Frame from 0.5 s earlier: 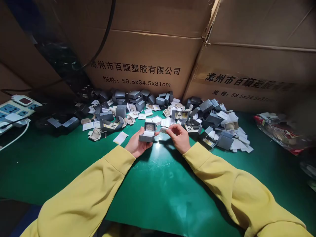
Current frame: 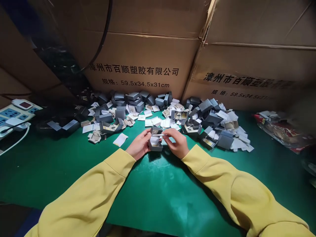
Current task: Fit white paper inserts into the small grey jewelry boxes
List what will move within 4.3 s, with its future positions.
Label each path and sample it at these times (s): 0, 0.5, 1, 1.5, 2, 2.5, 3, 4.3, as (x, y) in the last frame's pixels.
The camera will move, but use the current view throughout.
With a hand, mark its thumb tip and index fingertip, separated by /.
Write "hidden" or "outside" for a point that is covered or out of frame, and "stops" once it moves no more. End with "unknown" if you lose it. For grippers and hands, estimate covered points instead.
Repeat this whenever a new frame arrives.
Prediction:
grey hinged jewelry box: (156, 141) (158, 141) (158, 143) (160, 147) (157, 150) (148, 140) (112, 120) (110, 123)
white paper lid insert: (159, 136) (158, 137) (158, 137) (159, 142) (157, 146) (149, 138) hidden (109, 118)
left hand: (153, 133)/(155, 128) (155, 135)/(157, 128) (156, 137)/(160, 130) (158, 142)/(161, 134) (158, 146)/(163, 138) (152, 134)/(154, 131) (109, 112)/(116, 112) (102, 114)/(112, 112)
right hand: (165, 136)/(162, 135) (163, 137)/(159, 135) (164, 136)/(161, 134) (165, 140)/(164, 132) (162, 144)/(161, 139) (161, 140)/(157, 134) (129, 145)/(127, 142) (125, 125)/(122, 120)

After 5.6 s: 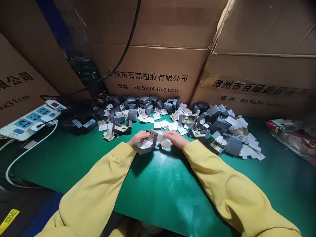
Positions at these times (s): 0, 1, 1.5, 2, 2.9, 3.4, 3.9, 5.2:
grey hinged jewelry box: (146, 142) (150, 136) (151, 139) (152, 138) (153, 141) (151, 139) (154, 141) (154, 141)
white paper lid insert: (150, 139) (152, 131) (154, 134) (154, 133) (155, 134) (154, 134) (157, 135) (154, 139)
white paper base insert: (160, 137) (161, 131) (163, 132) (164, 130) (166, 129) (164, 132) stops
left hand: (151, 134)/(154, 136) (150, 127)/(155, 128) (153, 130)/(159, 130) (153, 129)/(159, 129) (155, 131)/(161, 129) (154, 130)/(159, 130) (156, 132)/(160, 128) (152, 142)/(157, 126)
right hand: (162, 133)/(161, 139) (163, 136)/(162, 127) (165, 136)/(163, 125) (166, 134)/(166, 124) (167, 132)/(166, 129) (164, 137)/(163, 133) (165, 136)/(163, 127) (163, 136)/(162, 129)

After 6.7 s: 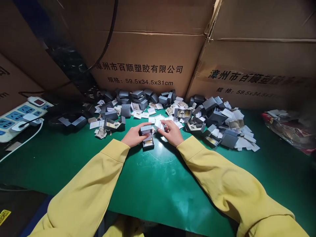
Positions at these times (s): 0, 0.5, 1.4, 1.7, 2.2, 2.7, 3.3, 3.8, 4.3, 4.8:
left hand: (149, 135)/(152, 124) (150, 139)/(152, 122) (150, 138)/(151, 121) (150, 138)/(150, 120) (144, 131)/(146, 120) (146, 131)/(146, 127) (153, 148)/(150, 137) (154, 148)/(153, 139) (155, 147)/(154, 139) (145, 131)/(143, 117)

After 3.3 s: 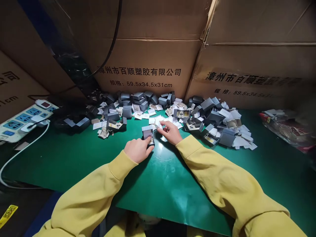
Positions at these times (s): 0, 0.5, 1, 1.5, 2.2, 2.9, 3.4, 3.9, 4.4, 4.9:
white paper base insert: (159, 124) (158, 125) (159, 124) (159, 124) (162, 122) (159, 133) (158, 133) (159, 135) stops
left hand: (153, 147)/(151, 137) (154, 147)/(154, 139) (155, 146)/(154, 139) (146, 130)/(144, 118) (146, 137)/(151, 126) (156, 141)/(152, 127) (156, 141)/(152, 127) (155, 140)/(153, 127) (153, 138)/(153, 126) (151, 136)/(155, 125)
right hand: (158, 129)/(158, 124) (158, 130)/(158, 124) (158, 129)/(158, 124) (159, 129)/(159, 123) (161, 129)/(161, 122) (160, 139)/(157, 130) (159, 139)/(157, 131) (160, 142)/(161, 133) (160, 141)/(160, 137) (157, 146)/(158, 140)

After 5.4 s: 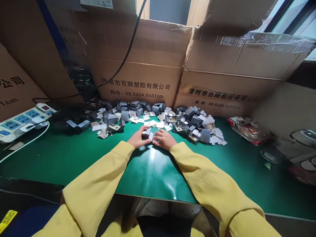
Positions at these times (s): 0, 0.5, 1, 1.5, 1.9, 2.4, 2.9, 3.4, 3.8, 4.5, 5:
grey hinged jewelry box: (149, 136) (153, 137) (154, 130) (155, 130) (155, 130) (155, 130) (155, 130) (155, 129) (158, 133) (158, 132) (158, 130)
white paper base insert: (151, 136) (156, 139) (159, 131) (160, 131) (159, 132) (158, 132) (159, 134) stops
left hand: (151, 140)/(151, 128) (153, 138)/(154, 127) (158, 132)/(156, 124) (157, 133)/(156, 123) (156, 133)/(156, 122) (156, 133)/(156, 122) (156, 133)/(157, 122) (157, 134)/(155, 121) (157, 132)/(157, 124) (160, 131)/(158, 131) (160, 133)/(159, 130)
right hand: (153, 143)/(153, 141) (159, 136)/(160, 138) (158, 136)/(156, 128) (157, 134)/(156, 129) (157, 135)/(155, 132) (157, 136)/(156, 134) (157, 137)/(155, 133) (159, 135)/(155, 131) (159, 132)/(157, 131) (160, 131)/(162, 132) (159, 131)/(162, 131)

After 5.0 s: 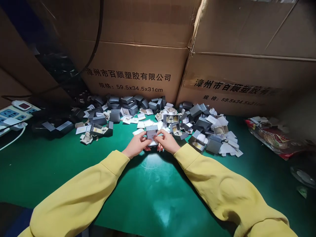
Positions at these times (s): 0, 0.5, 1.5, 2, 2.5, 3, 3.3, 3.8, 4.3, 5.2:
grey hinged jewelry box: (152, 136) (152, 135) (153, 138) (155, 143) (154, 140) (172, 123) (219, 105) (211, 112) (197, 108) (197, 108)
left hand: (153, 140)/(153, 135) (151, 137)/(153, 133) (151, 142)/(153, 134) (153, 150)/(153, 136) (152, 147)/(153, 133) (174, 134)/(171, 116) (221, 112)/(224, 93) (212, 106)/(218, 99) (157, 125)/(163, 116) (111, 129)/(103, 120)
right hand: (153, 137)/(157, 136) (155, 135)/(155, 135) (154, 135)/(156, 142) (152, 143)/(153, 142) (154, 141)/(155, 136) (174, 134)/(171, 126) (226, 113)/(221, 104) (215, 121)/(217, 109) (214, 118)/(206, 107) (158, 142)/(161, 148)

